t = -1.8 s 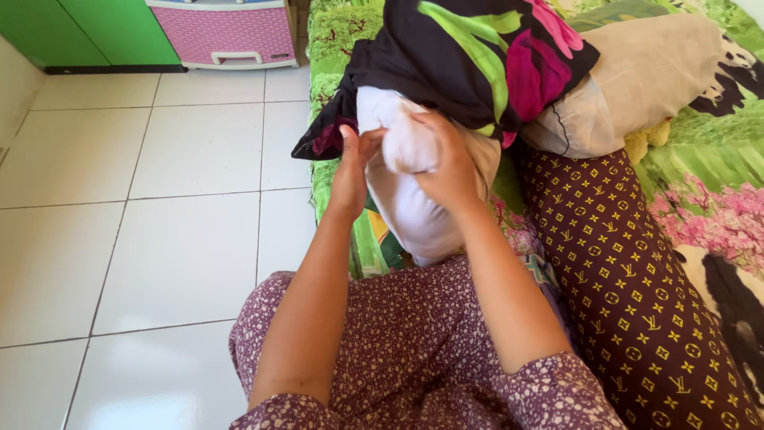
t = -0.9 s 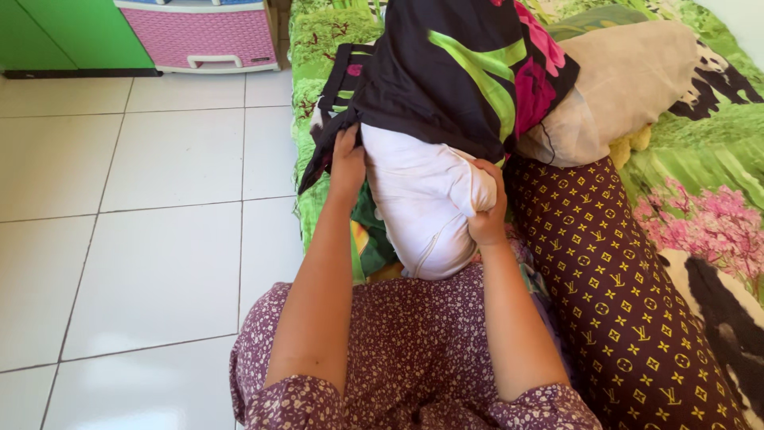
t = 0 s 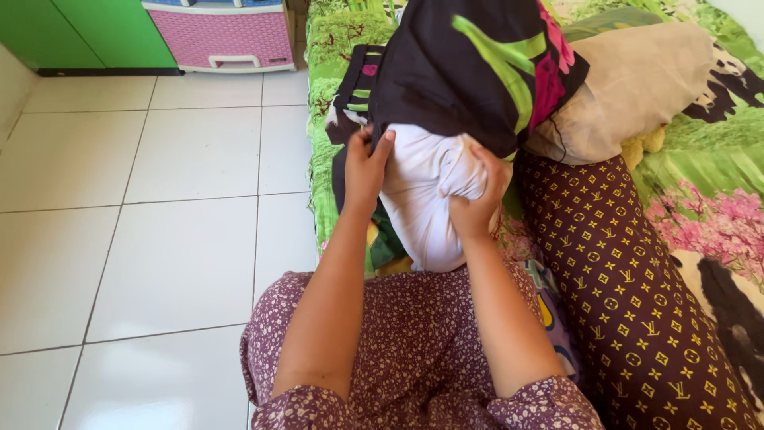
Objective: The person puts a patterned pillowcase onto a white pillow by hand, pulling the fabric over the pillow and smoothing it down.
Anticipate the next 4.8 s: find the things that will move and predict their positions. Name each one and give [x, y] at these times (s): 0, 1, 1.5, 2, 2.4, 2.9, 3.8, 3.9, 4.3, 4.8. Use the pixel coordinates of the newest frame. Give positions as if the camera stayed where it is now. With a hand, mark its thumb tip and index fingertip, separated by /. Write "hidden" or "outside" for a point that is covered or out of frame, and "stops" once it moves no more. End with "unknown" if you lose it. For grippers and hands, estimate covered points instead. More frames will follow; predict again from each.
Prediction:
white pillow: [432, 191] [405, 202] [384, 157] [376, 154] [370, 126] [356, 175] [355, 210] [357, 209] [364, 200] [359, 202]
black pillowcase with pink tulips: [472, 72] [583, 99] [563, 113] [559, 111] [582, 127] [529, 203] [528, 215] [528, 216] [524, 211] [523, 220]
left hand: [386, 133]/[372, 125] [427, 179]/[431, 161] [406, 157]/[404, 124] [350, 142]/[301, 131] [357, 138]/[322, 107] [354, 157]/[343, 124] [343, 201]/[357, 168] [347, 203]/[358, 176] [351, 193]/[338, 140] [325, 171]/[330, 138]
right hand: [452, 180]/[477, 151] [383, 189]/[393, 166] [380, 186]/[390, 146] [415, 155]/[431, 104] [436, 132]/[452, 107] [399, 141]/[415, 126] [388, 135]/[392, 129] [376, 132]/[379, 131] [395, 119]/[398, 119] [382, 144]/[387, 141]

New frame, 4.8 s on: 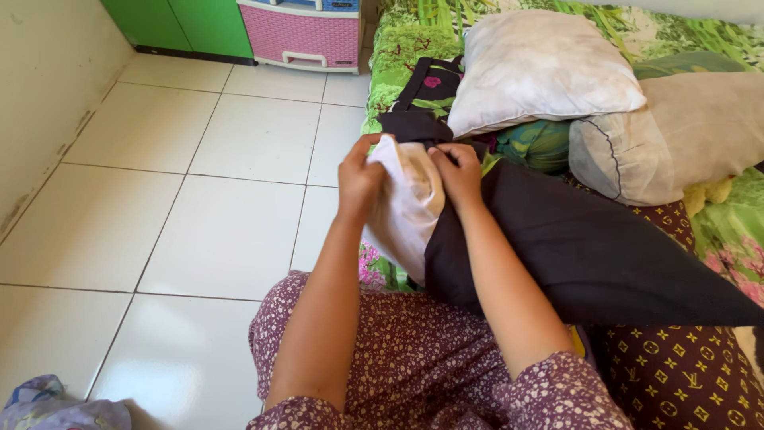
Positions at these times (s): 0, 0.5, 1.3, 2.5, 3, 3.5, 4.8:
white pillow: [403, 205] [387, 258] [392, 254] [525, 208] [461, 221] [538, 216] [389, 230]
black pillowcase with pink tulips: [567, 248] [557, 264] [570, 225] [471, 112] [477, 117] [473, 121] [476, 134]
left hand: [376, 170]/[385, 141] [405, 177]/[367, 162] [391, 170]/[380, 174] [490, 230]/[479, 217] [413, 202]/[418, 196] [464, 246]/[467, 247] [431, 233]/[441, 229]
right hand: [433, 153]/[438, 150] [406, 199]/[407, 196] [474, 133]/[487, 152] [478, 209]/[482, 198] [506, 211]/[505, 197] [476, 221]/[504, 202] [563, 196]/[590, 178]

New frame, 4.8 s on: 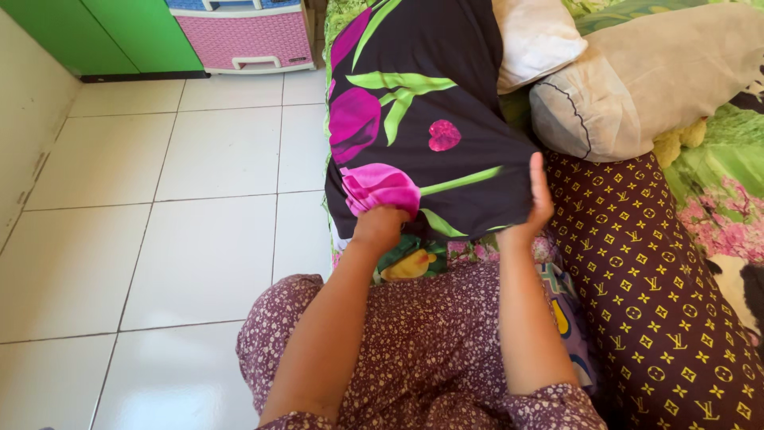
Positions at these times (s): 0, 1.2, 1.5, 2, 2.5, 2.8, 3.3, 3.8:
white pillow: [339, 236] hidden hidden hidden [501, 214] [499, 211] [394, 240] [394, 240]
black pillowcase with pink tulips: [420, 119] [417, 121] [417, 122] [410, 116] [407, 120] [398, 120] [398, 109] [391, 101]
left hand: [395, 228]/[405, 221] [317, 186]/[310, 189] [322, 161]/[328, 166] [362, 158]/[371, 166] [359, 159]/[363, 166] [360, 166]/[353, 169] [331, 173]/[349, 180] [344, 162]/[358, 180]
right hand: [515, 173]/[538, 150] [520, 125]/[511, 123] [502, 140]/[495, 148] [445, 158]/[457, 141] [387, 212]/[382, 207] [378, 267]/[367, 213] [423, 191]/[402, 188] [435, 119]/[468, 89]

